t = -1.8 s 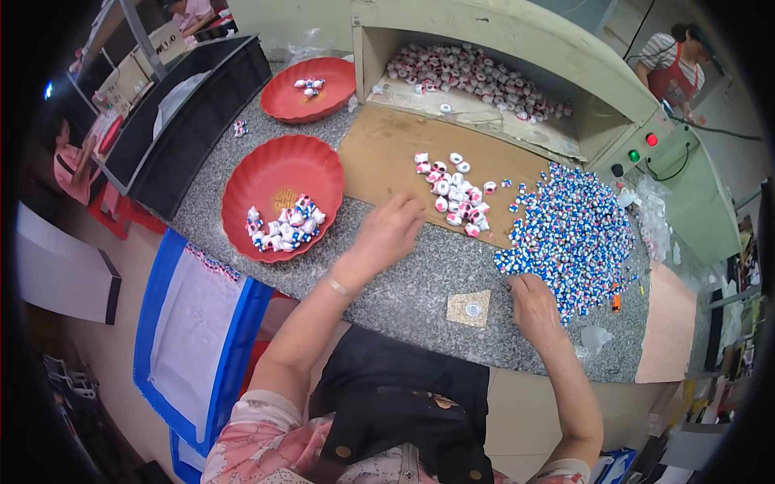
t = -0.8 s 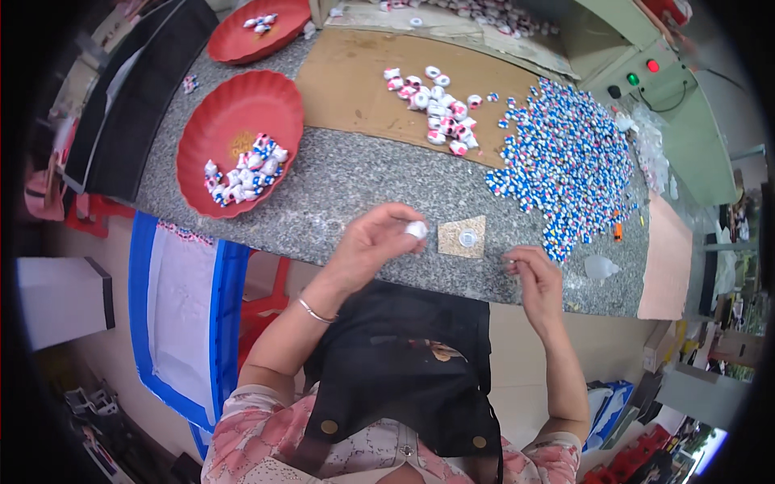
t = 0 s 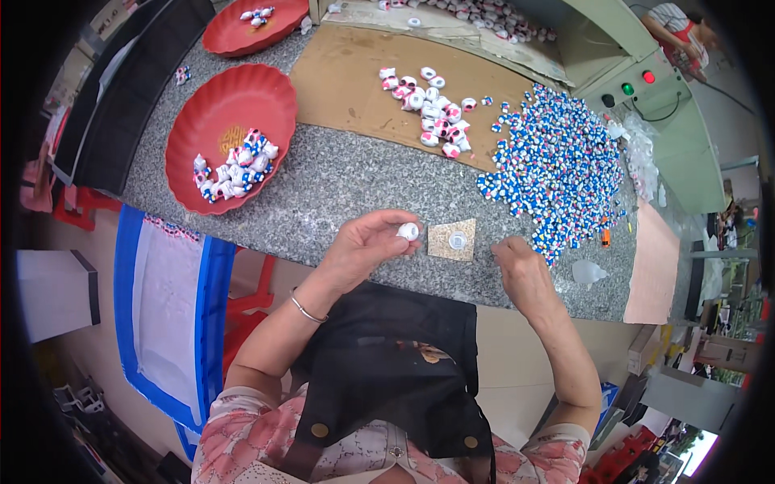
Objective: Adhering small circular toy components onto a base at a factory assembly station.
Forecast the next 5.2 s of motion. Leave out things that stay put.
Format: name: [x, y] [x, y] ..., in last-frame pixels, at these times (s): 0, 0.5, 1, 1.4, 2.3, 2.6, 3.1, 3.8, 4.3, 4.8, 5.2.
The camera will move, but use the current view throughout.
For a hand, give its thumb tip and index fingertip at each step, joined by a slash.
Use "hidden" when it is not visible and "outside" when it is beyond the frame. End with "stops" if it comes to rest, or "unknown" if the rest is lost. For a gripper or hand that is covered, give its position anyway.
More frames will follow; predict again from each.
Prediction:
white and pink toy head: [408, 231] [411, 228] [427, 239] [450, 268] hidden hidden hidden hidden hidden hidden hidden
small blue toy body: [495, 246] [483, 243] [468, 240] [462, 270] hidden hidden hidden hidden hidden hidden hidden
white and pink toy head: hidden hidden hidden hidden hidden hidden [404, 208] [414, 233] [430, 241] [443, 273] [376, 244]
small blue toy body: hidden hidden hidden hidden hidden [518, 218] [501, 238] [482, 239] [466, 241] [453, 275] [391, 243]
left hand: [401, 242]/[412, 220] [411, 245]/[416, 217] [426, 252]/[431, 230] [445, 277]/[464, 259] [323, 164]/[319, 141] [428, 148]/[431, 131] [401, 218]/[413, 198] [411, 251]/[417, 220] [428, 253]/[434, 232] [439, 276]/[456, 268] [373, 251]/[382, 238]
right hand: [499, 258]/[496, 250] [471, 246]/[464, 239] [472, 244]/[468, 234] [463, 274]/[460, 266] [512, 216]/[513, 209] [517, 222]/[521, 216] [505, 240]/[502, 234] [468, 247]/[464, 240] [467, 247]/[465, 239] [453, 280]/[451, 271] [469, 237]/[466, 226]

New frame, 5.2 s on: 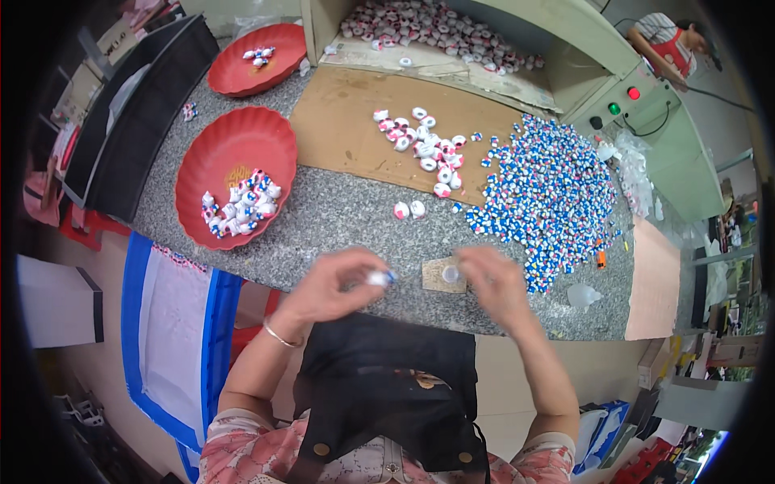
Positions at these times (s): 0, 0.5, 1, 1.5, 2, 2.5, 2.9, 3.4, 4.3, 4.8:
white and pink toy head: [401, 211] [401, 211] [403, 252] [403, 272] [422, 273] [446, 303] [383, 261] [285, 151] hidden hidden
small blue toy body: hidden hidden [495, 273] [481, 273] [464, 274] [456, 303] [395, 260] [291, 157] hidden hidden
white and pink toy head: [418, 209] [418, 209] [418, 209] [418, 209] [418, 209] [418, 209] [418, 209] [418, 209] [400, 270] [431, 277]
small blue toy body: hidden hidden hidden hidden hidden hidden hidden [502, 261] [478, 269] [461, 274]
left hand: [373, 285]/[381, 273] [378, 223]/[379, 204] [400, 262]/[408, 244] [403, 288]/[407, 261] [423, 285]/[426, 265] [443, 306]/[459, 300] [388, 272]/[398, 255] [398, 219]/[398, 194] [401, 286]/[405, 260] [427, 290]/[434, 268]
right hand: [465, 270]/[462, 260] [496, 243]/[493, 235] [498, 283]/[496, 273] [469, 279]/[461, 271] [469, 278]/[466, 270] [457, 307]/[453, 297] [486, 275]/[483, 255] [504, 265]/[504, 259] [460, 279]/[460, 274] [461, 281]/[460, 275]

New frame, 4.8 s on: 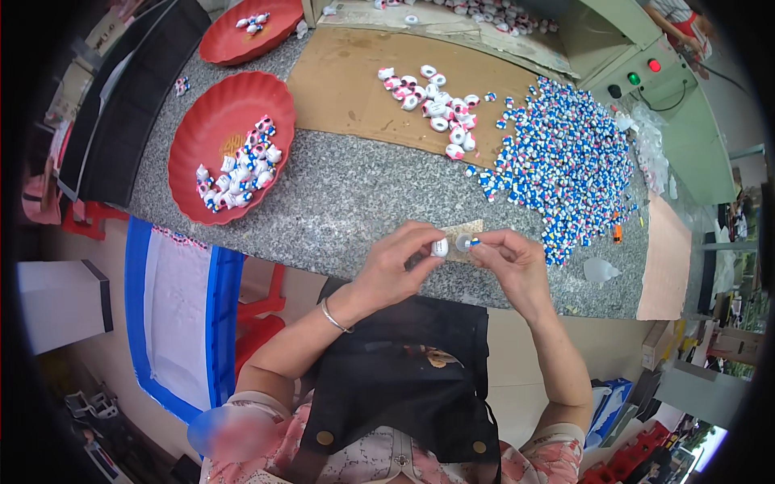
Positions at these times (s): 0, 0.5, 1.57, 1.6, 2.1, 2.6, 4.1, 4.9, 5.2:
white and pink toy head: [440, 247] [451, 272] hidden hidden hidden hidden hidden hidden hidden
small blue toy body: [472, 243] [461, 274] hidden hidden hidden hidden hidden hidden hidden
white and pink toy head: hidden hidden hidden hidden [399, 225] [423, 248] hidden hidden hidden
small blue toy body: hidden hidden [503, 242] [504, 248] [470, 246] hidden hidden hidden hidden
white and pink toy head: hidden hidden [454, 170] [454, 170] [454, 170] [454, 170] [454, 170] [431, 224] [435, 267]
left hand: [435, 260]/[443, 237] [445, 272]/[462, 268] [447, 144]/[461, 136] [448, 145]/[461, 137] [396, 242]/[408, 213] [422, 264]/[431, 237] [276, 165]/[271, 139] [430, 238]/[432, 219] [427, 276]/[436, 257]
right hand: [472, 251]/[471, 244] [456, 282]/[456, 273] [503, 244]/[503, 234] [504, 248]/[504, 238] [477, 249]/[473, 242] [471, 249]/[469, 242] [489, 191]/[490, 182] [506, 220]/[503, 211] [497, 249]/[501, 238]

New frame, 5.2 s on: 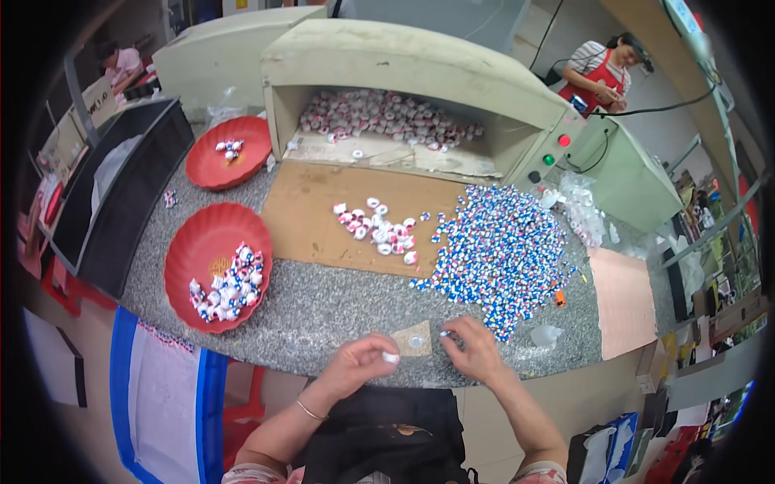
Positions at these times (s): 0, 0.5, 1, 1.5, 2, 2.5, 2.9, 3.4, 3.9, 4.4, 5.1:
white and pink toy head: [390, 357] hidden hidden hidden hidden hidden [428, 395] [357, 350] [367, 342] [403, 350] [382, 345]
small blue toy body: [444, 333] [469, 336] [468, 336] [467, 335] [468, 337] [462, 337] [462, 339] [427, 339] [423, 343] [419, 348] [390, 347]
left hand: [389, 368]/[394, 352] outside outside outside outside outside [418, 410]/[433, 392] [365, 364]/[368, 340] [377, 357]/[377, 335] [402, 360]/[406, 341] [374, 351]/[386, 339]
right hand: [447, 338]/[449, 328] [465, 342]/[467, 333] [465, 342]/[465, 333] [464, 341]/[465, 331] [466, 343]/[467, 333] [463, 342]/[460, 333] [459, 345]/[459, 336] [434, 342]/[431, 335] [428, 341]/[422, 337] [423, 351]/[419, 346] [423, 348]/[417, 337]

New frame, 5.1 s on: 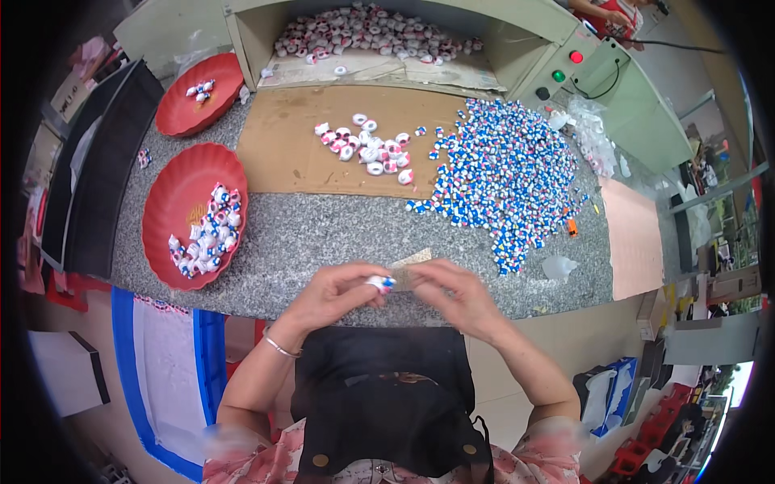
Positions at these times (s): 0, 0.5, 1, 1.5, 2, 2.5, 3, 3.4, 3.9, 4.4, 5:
white and pink toy head: hidden hidden hidden [366, 204] [383, 286] [368, 286] [372, 279] [384, 278] [415, 291] [404, 291] hidden
small blue toy body: hidden [453, 221] [450, 224] [452, 238] [455, 253] [458, 267] [426, 270] [421, 270] [428, 285] [415, 290] hidden
left hand: [370, 289]/[384, 273] [227, 226]/[218, 197] [353, 159]/[350, 145] [366, 212]/[365, 196] [383, 296]/[386, 275] [365, 300]/[368, 273] [375, 294]/[374, 266] [385, 291]/[385, 267] [410, 298]/[419, 276] [398, 289]/[415, 278] [248, 204]/[246, 182]
right hand: [426, 282]/[419, 270] [456, 231]/[456, 222] [457, 246]/[451, 238] [459, 264]/[454, 258] [459, 277]/[462, 273] [461, 273]/[456, 263] [433, 273]/[431, 269] [429, 271]/[425, 265] [432, 289]/[428, 285] [423, 292]/[418, 283] [468, 237]/[464, 228]

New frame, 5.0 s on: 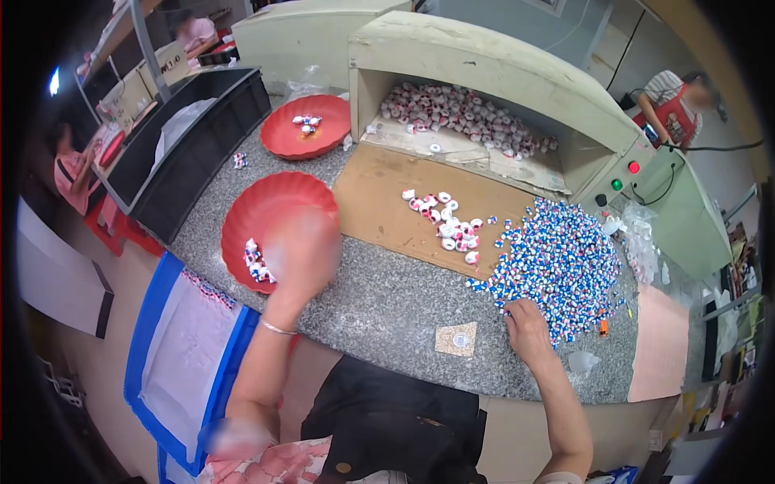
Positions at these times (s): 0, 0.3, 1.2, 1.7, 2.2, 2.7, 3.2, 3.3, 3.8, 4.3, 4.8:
white and pink toy head: hidden hidden [427, 354] [430, 343] [426, 340] [426, 342] [429, 342] [435, 340] [448, 351] [451, 358] [365, 291]
small blue toy body: [506, 312] [509, 328] [502, 334] [497, 338] [502, 340] [466, 340] [463, 338] [463, 338] [460, 349] [461, 357] [377, 289]
left hand: [332, 239]/[337, 221] [414, 209]/[416, 197] [425, 357]/[436, 345] [424, 344]/[435, 334] [421, 347]/[435, 332] [422, 354]/[434, 334] [428, 355]/[434, 334] [433, 352]/[439, 332] [441, 359]/[453, 344] [446, 355]/[461, 353] [372, 300]/[377, 284]
right hand: [510, 320]/[508, 311] [509, 336]/[511, 331] [493, 355]/[490, 347] [499, 342]/[500, 335] [508, 345]/[503, 336] [474, 344]/[470, 338] [474, 344]/[466, 337] [473, 344]/[466, 336] [463, 354]/[459, 348] [460, 361]/[458, 352] [497, 328]/[495, 314]

